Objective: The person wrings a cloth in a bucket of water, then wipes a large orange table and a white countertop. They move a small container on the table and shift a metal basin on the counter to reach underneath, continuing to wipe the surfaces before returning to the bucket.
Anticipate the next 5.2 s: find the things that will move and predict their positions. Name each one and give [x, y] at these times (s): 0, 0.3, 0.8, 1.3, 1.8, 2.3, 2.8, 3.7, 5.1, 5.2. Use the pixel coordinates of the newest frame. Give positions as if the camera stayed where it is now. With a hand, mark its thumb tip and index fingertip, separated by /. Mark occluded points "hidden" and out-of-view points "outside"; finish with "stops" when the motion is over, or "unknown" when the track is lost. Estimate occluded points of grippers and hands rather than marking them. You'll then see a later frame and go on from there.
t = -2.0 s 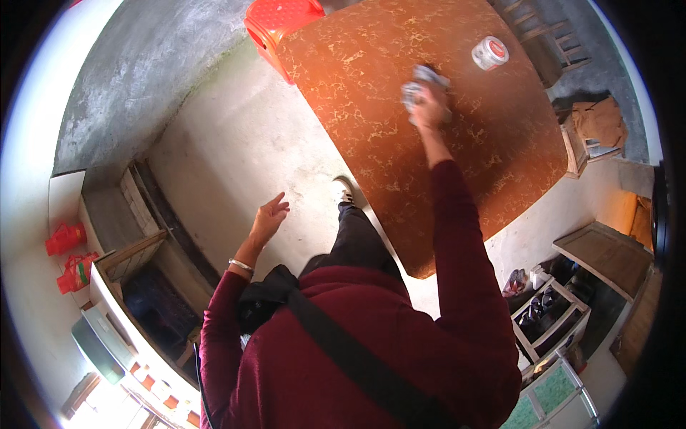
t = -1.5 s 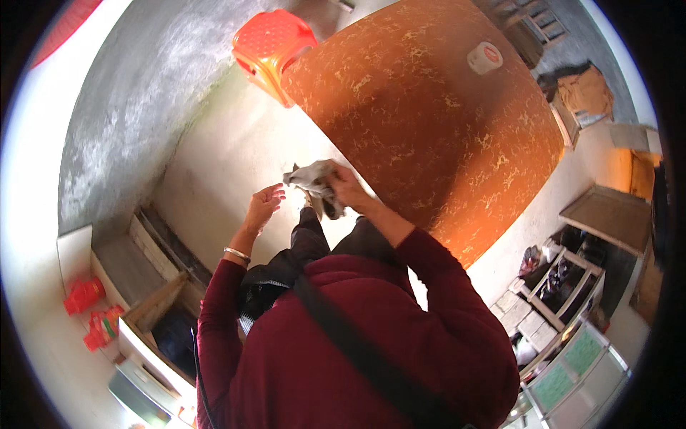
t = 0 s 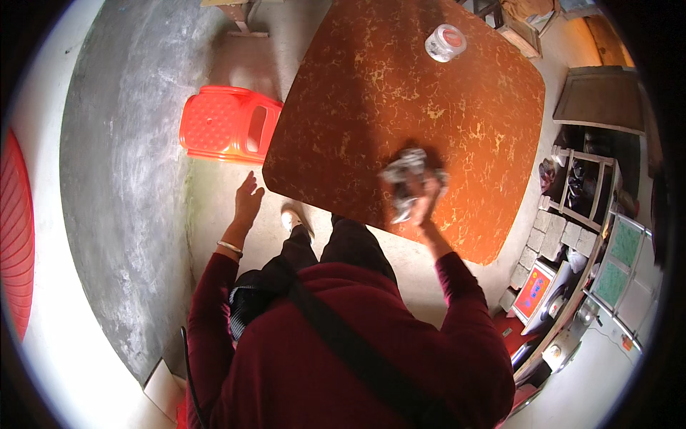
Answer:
grey cleaning cloth: [408, 180] [442, 126] [321, 131] [361, 34] [278, 172] [434, 211] [316, 177] [500, 247] [474, 221] [494, 184]
left hand: [262, 190]/[252, 172] [273, 193]/[266, 170] [269, 197]/[264, 176] [269, 202]/[266, 180] [256, 210]/[256, 204] [254, 195]/[257, 180] [261, 193]/[262, 169] [329, 186]/[325, 155] [433, 232]/[415, 215] [437, 234]/[418, 216]
right hand: [407, 180]/[411, 167] [426, 116]/[445, 105] [323, 128]/[313, 120] [343, 33]/[343, 17] [276, 192]/[262, 183] [426, 206]/[435, 195] [308, 196]/[307, 178] [504, 251]/[506, 246] [476, 232]/[472, 225] [493, 194]/[491, 186]

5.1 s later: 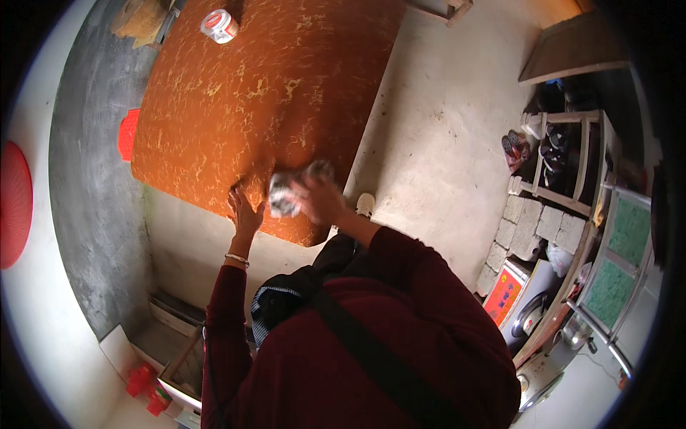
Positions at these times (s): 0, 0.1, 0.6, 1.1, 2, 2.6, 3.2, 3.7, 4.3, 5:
grey cleaning cloth: [297, 188] [316, 138] [302, 179] [365, 18] outside [343, 19] [366, 43] [275, 19] [334, 15] [368, 16]
left hand: [265, 205]/[237, 186] [271, 207]/[240, 187] [277, 209]/[245, 185] [294, 196]/[246, 193] [300, 151]/[253, 149] [359, 82]/[307, 94] [360, 79]/[310, 92] [368, 82]/[321, 105] [361, 76]/[327, 110] [377, 48]/[344, 65]
right hand: [303, 201]/[292, 193] [319, 151]/[310, 141] [308, 190]/[296, 178] [368, 31]/[362, 20] [349, 9]/[339, 1] [354, 24]/[340, 24] [376, 43]/[365, 48] [284, 28]/[271, 28] [346, 15]/[338, 19] [378, 13]/[374, 20]

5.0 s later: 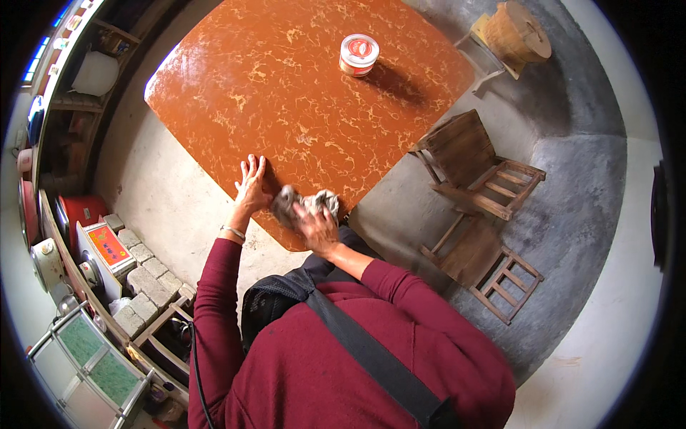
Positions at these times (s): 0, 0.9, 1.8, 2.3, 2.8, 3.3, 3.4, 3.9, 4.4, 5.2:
grey cleaning cloth: [304, 207] [376, 129] [330, 119] [394, 13] [378, 116] [227, 292] [215, 305] [146, 305] [103, 290] [68, 275]
small round container with red and white lid: [358, 55] [358, 55] [252, 83] [273, 81] [276, 77] [276, 77] [276, 77] [276, 77] hidden hidden
left hand: [271, 197]/[261, 157] [365, 83]/[327, 42] [270, 82]/[221, 75] [291, 80]/[252, 81] [279, 135]/[232, 128] [213, 302]/[212, 288] [207, 317]/[211, 305] [140, 325]/[141, 320] [93, 299]/[91, 298] [86, 301]/[86, 298]
right hand: [303, 219]/[296, 210] [382, 141]/[376, 135] [343, 128]/[331, 125] [396, 21]/[391, 15] [381, 130]/[372, 118] [219, 285]/[215, 283] [209, 301]/[204, 296] [132, 283]/[132, 284] [102, 277]/[111, 278] [68, 274]/[64, 275]

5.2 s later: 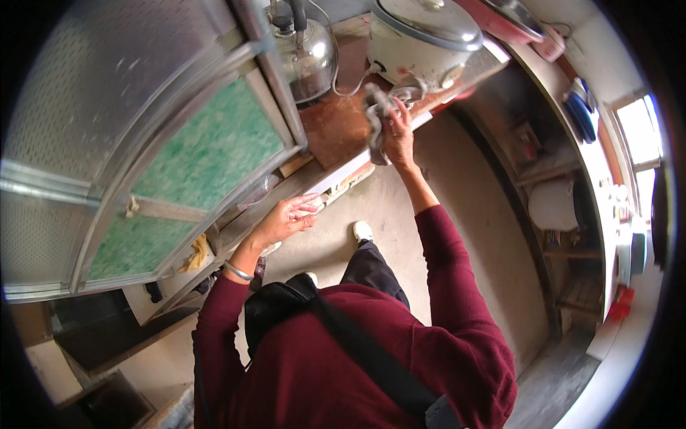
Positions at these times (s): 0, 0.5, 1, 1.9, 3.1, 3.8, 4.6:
grey cleaning cloth: [381, 120] [363, 108] [339, 137] [366, 113] [476, 142] [454, 64] [420, 37]
left hand: [316, 222]/[320, 196] [332, 193]/[327, 173] [332, 195]/[326, 177] [333, 213]/[329, 196] [329, 65]/[326, 49] [314, 79]/[309, 75] [360, 102]/[346, 83]
right hand: [381, 125]/[387, 108] [357, 106]/[355, 87] [312, 144]/[305, 126] [365, 115]/[360, 101] [484, 139]/[478, 133] [438, 65]/[432, 53] [406, 43]/[397, 34]

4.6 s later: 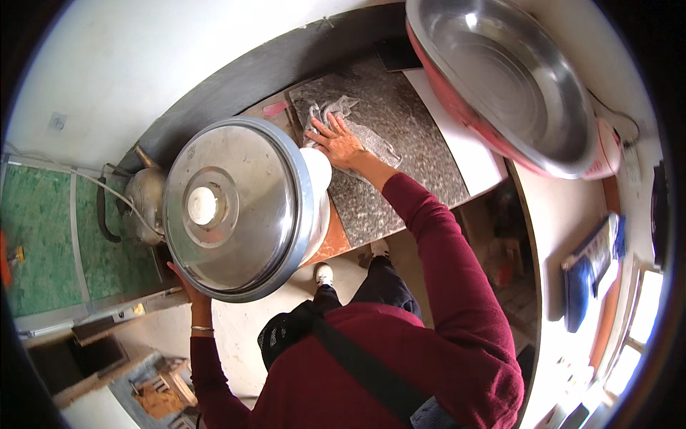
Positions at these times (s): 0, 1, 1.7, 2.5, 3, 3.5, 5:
grey cleaning cloth: [348, 132] [421, 163] [435, 153] [414, 93] [444, 140] [482, 188] [542, 176]
left hand: [205, 264]/[189, 251] [240, 294]/[232, 286] [253, 283]/[242, 272] [272, 296]/[256, 282] [277, 290]/[265, 276] [286, 295]/[280, 280] [504, 227]/[513, 220]
right hand: [316, 148]/[309, 131] [412, 163]/[423, 143] [435, 150]/[447, 133] [414, 90]/[417, 82] [431, 129]/[446, 111] [491, 198]/[494, 190] [527, 163]/[533, 149]

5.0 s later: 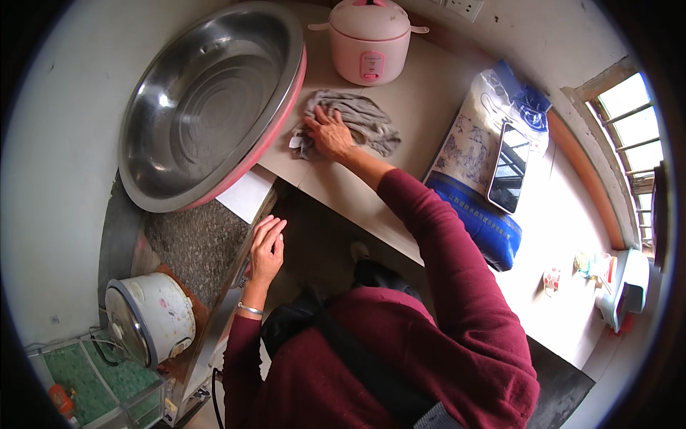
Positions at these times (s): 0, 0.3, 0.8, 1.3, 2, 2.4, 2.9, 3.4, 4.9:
grey cleaning cloth: [345, 124] [321, 110] [323, 102] [340, 81] [326, 58] [323, 91] [324, 78] [285, 155] [265, 233]
small pink rice cooker: [369, 41] [369, 41] [417, 45] stops
left hand: [280, 235]/[285, 222] [292, 229]/[299, 215] [283, 234]/[287, 219] [252, 216]/[248, 200] [189, 222]/[209, 201] [191, 180]/[208, 174] [177, 167]/[195, 159] [173, 145]/[200, 141] [202, 244]/[208, 235]
right hand: [312, 133]/[310, 113] [307, 86]/[311, 64] [340, 81]/[358, 53] [333, 75]/[338, 58] [303, 60]/[303, 47] [308, 85]/[305, 72] [302, 79]/[300, 66] [259, 164]/[255, 145] [267, 246]/[259, 244]

